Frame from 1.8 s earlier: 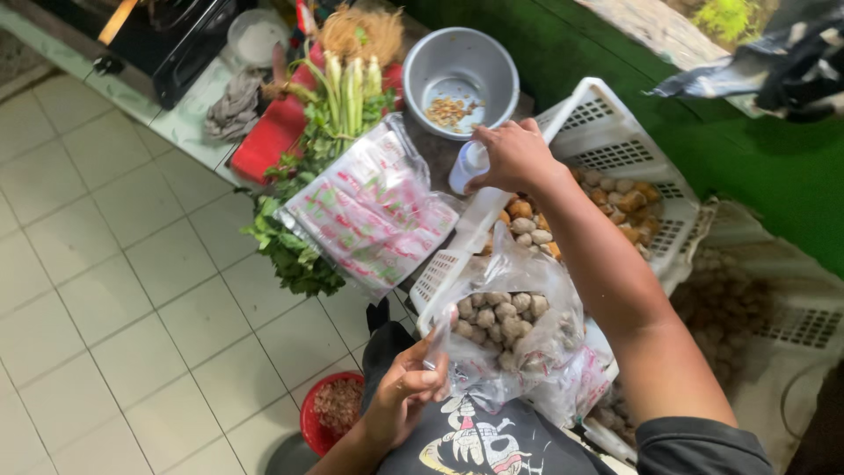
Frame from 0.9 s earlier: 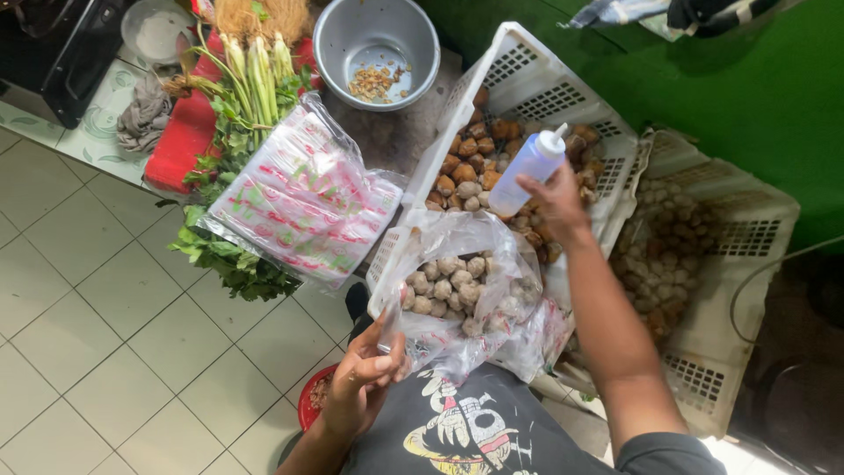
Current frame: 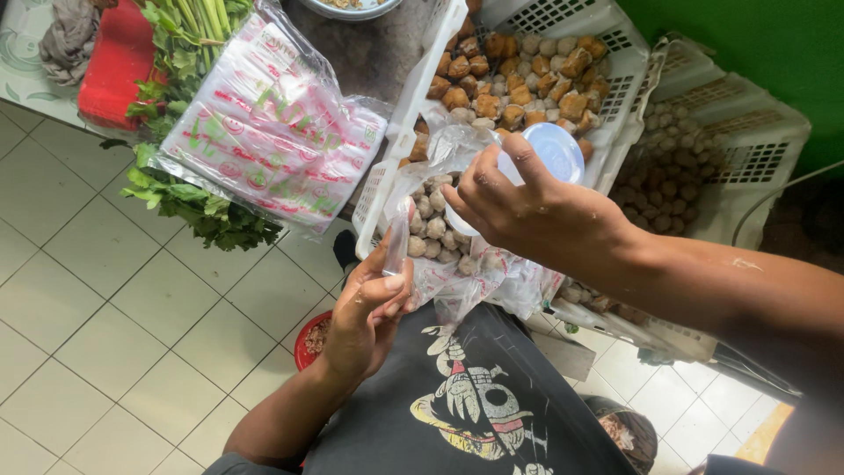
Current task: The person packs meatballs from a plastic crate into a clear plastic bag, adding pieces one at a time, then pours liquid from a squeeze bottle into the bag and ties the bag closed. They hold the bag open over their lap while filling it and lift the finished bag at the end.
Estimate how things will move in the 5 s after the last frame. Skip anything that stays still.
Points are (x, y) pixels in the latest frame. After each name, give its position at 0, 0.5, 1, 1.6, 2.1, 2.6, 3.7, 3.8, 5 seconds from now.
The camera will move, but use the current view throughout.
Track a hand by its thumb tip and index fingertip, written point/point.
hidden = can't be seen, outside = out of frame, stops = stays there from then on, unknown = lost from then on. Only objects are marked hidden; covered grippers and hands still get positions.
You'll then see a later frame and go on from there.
blue squeeze bottle with white nozzle: (525, 172) (518, 189) (530, 197) (505, 166) (513, 191) (477, 47) (361, 52) (357, 51) (296, 44)
clear plastic bag full of meatballs: (446, 227) (446, 225) (447, 226) (441, 229) (449, 225) (455, 227) (439, 246) (440, 244) (553, 225)
left hand: (397, 284)/(413, 212) (397, 294)/(417, 217) (404, 298)/(423, 225) (404, 302)/(422, 226) (405, 293)/(427, 221) (416, 323)/(439, 262) (408, 323)/(439, 270) (409, 322)/(441, 268) (586, 205)/(621, 160)
right hand: (495, 200)/(449, 174) (507, 197)/(481, 180) (528, 185)/(528, 177) (492, 178)/(496, 177) (544, 192)/(491, 176) (464, 114)/(466, 31) (393, 74)/(388, 44) (390, 36)/(389, 32) (668, 229)/(657, 230)

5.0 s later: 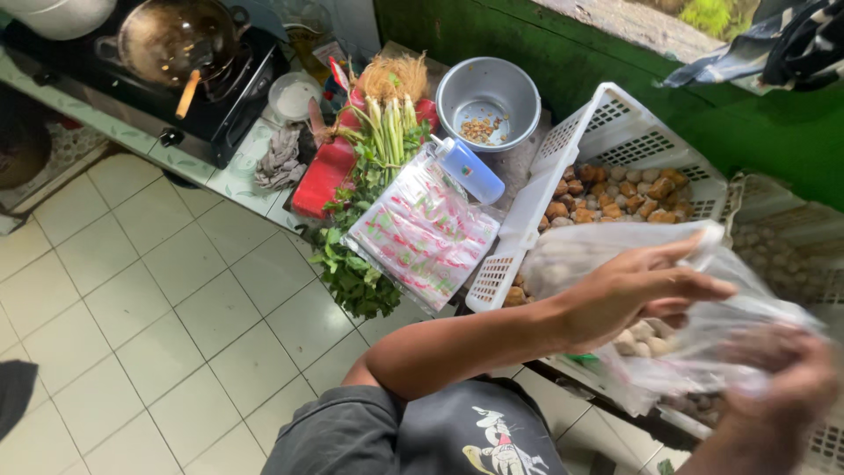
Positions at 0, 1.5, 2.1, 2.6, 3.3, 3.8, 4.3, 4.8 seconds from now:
clear plastic bag full of meatballs: (659, 317) (452, 402) (452, 418) (461, 406) (462, 407) (427, 401) (406, 360) (391, 352)
left hand: (706, 287)/(725, 260) (476, 445)/(477, 422) (432, 436)/(445, 421) (470, 418)/(472, 401) (422, 435)/(434, 397) (393, 411)/(400, 388) (408, 360)/(404, 347) (375, 325)/(376, 326)
right hand: (777, 334)/(765, 334) (510, 468)/(511, 453) (497, 462)/(504, 443) (493, 463)/(499, 448) outside/(548, 460) (448, 452)/(453, 415) (488, 405)/(489, 392) (518, 414)/(518, 406)

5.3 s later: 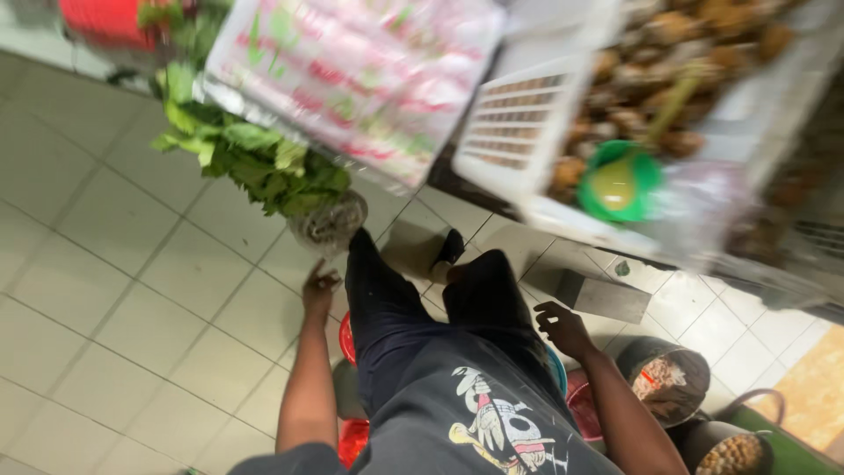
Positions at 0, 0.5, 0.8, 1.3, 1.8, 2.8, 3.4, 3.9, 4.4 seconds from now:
clear plastic bag with pink print: (702, 211) (702, 211) (702, 211) (704, 215) outside (822, 206) outside (823, 247) outside
left hand: (334, 259)/(326, 234) (411, 215)/(409, 184) (416, 154)/(414, 115) (678, 193)/(733, 136) (814, 244)/(814, 176) (739, 187)/(839, 149) outside (749, 255)/(793, 258) (670, 194)/(682, 180)
right hand: (523, 308)/(521, 295) (594, 291)/(583, 276) (622, 313)/(614, 301) (701, 237)/(702, 235) (680, 265)/(712, 240) (741, 211)/(757, 206) (785, 232)/(790, 237) (784, 264)/(782, 242) outside

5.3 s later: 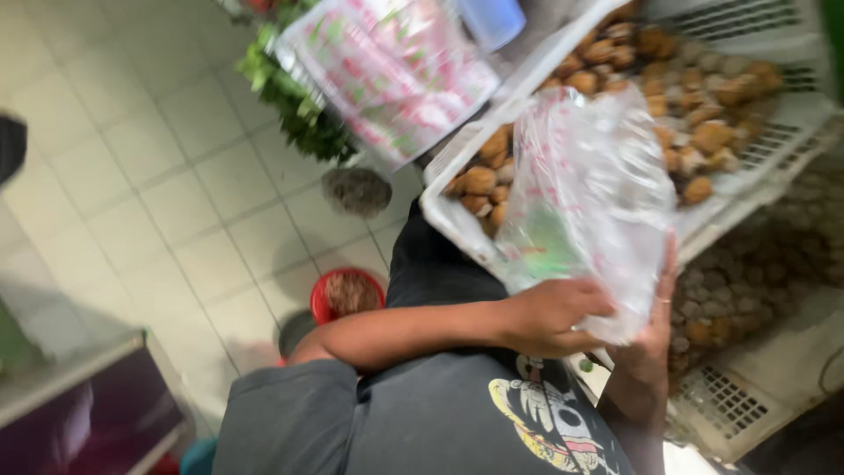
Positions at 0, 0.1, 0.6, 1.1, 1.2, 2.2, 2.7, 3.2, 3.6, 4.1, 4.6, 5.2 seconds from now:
clear plastic bag with pink print: (587, 205) (600, 230) (622, 230) (630, 286) (626, 283) (490, 245) (495, 192) (497, 194) (480, 180) (489, 195) (505, 188) (569, 258)
yellow plastic ladle: (572, 219) (572, 219) (572, 219) (572, 219) (572, 219) (572, 219) (572, 219) (636, 263) (604, 251) (549, 243) outside (430, 64)
green plastic funnel: (541, 244) (541, 244) (541, 244) (541, 244) (541, 244) (541, 244) (541, 244) (541, 244) (541, 244) (538, 249) outside outside
left hand: (598, 345)/(607, 319) (620, 363)/(632, 334) (661, 331)/(636, 237) (558, 334)/(551, 300) (529, 285)/(524, 266) (456, 190)/(481, 194) (457, 196)/(478, 161) (468, 181)/(488, 176) (438, 148)/(458, 132) (448, 179)/(473, 165) (491, 250)/(501, 223) (526, 323)/(566, 306)
right hand: (631, 347)/(689, 253) (592, 410)/(636, 310) (615, 292)/(668, 261) (674, 316)/(707, 333) (688, 318)/(716, 320) (564, 263)/(561, 220) (578, 210)/(586, 211) (664, 250)/(655, 253) (617, 249)/(607, 253) (551, 253)/(568, 238) outside (627, 288)/(592, 187)

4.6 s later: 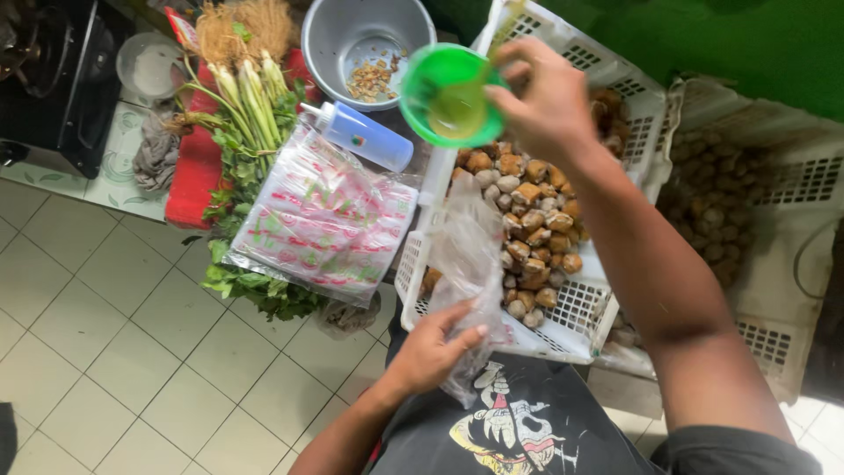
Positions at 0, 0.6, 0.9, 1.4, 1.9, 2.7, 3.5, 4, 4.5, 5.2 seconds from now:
clear plastic bag with pink print: (467, 270) (547, 308) (528, 301) (512, 299) (518, 297) (516, 294) stops
yellow plastic ladle: (475, 87) (360, 209) stops
green plastic funnel: (452, 96) (412, 127) stops
left hand: (483, 329)/(479, 298) (543, 386)/(568, 349) (488, 288)/(491, 267) (467, 261)/(487, 262) (493, 279)/(500, 273) (492, 274)/(504, 272) (485, 264)/(489, 279) (478, 263)/(491, 260) (473, 264)/(491, 270) (472, 264)/(486, 279)
right hand: (498, 94)/(506, 69) (604, 312)/(532, 239) (555, 305)/(564, 250) (525, 313)/(515, 292) (524, 218)/(532, 199) (534, 288)/(527, 262) (535, 261)/(529, 252) (472, 190)/(471, 159) (515, 243)/(508, 242) (510, 220)/(511, 205)

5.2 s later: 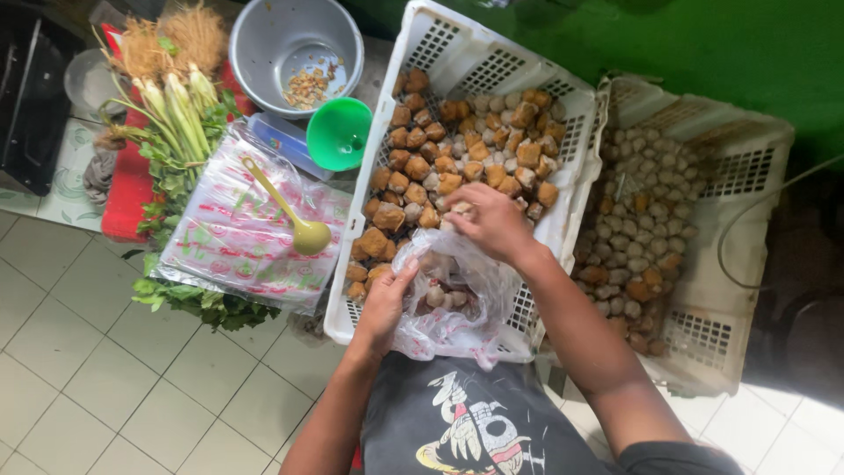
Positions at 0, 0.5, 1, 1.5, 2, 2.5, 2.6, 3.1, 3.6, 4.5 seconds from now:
clear plastic bag with pink print: (452, 297) (449, 311) (450, 299) (447, 298) (442, 301) (436, 304) (436, 305) (429, 311) (434, 306) (434, 304)
left hand: (412, 267)/(428, 282) (411, 273)/(424, 283) (409, 273)/(426, 256) (404, 269)/(421, 253) (399, 275)/(413, 253) (426, 334)/(398, 291) (427, 333)/(396, 292) (375, 313)/(381, 294) (382, 309)/(390, 287) (379, 306)/(389, 280)
right hand: (449, 223)/(450, 207) (436, 245)/(412, 231) (461, 209)/(453, 196) (439, 216)/(440, 198) (443, 307)/(432, 283) (430, 192)/(421, 178) (431, 197)/(428, 177) (446, 241)/(444, 240) (437, 197)/(448, 183) (487, 210)/(492, 199)

